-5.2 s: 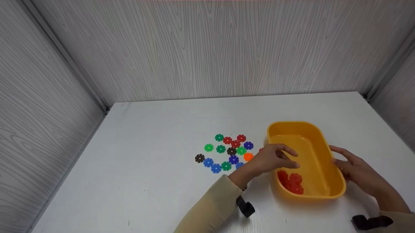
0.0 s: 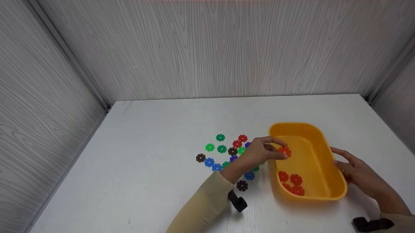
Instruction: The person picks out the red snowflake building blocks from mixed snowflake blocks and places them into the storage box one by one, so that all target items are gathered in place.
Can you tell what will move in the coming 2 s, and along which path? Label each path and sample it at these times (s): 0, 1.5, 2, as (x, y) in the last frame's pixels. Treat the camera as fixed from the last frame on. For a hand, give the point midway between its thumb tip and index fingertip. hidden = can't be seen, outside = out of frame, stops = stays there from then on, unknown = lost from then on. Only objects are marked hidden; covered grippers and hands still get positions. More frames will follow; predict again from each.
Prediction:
red snowflake block: (285, 152) (305, 168) hidden
left hand: (284, 148) (304, 165) (294, 155)

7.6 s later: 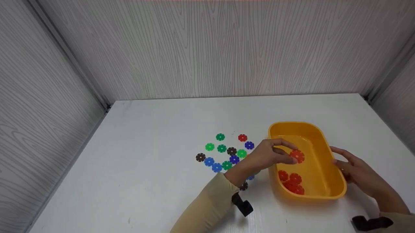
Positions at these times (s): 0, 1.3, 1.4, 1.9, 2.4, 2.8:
left hand: (294, 153) (299, 157) (297, 155) (275, 141) (263, 139) (261, 142)

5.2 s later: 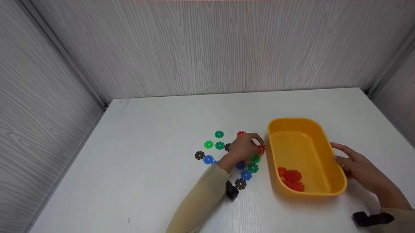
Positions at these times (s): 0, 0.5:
red snowflake block: (261, 148) (257, 136)
left hand: (261, 145) (255, 132)

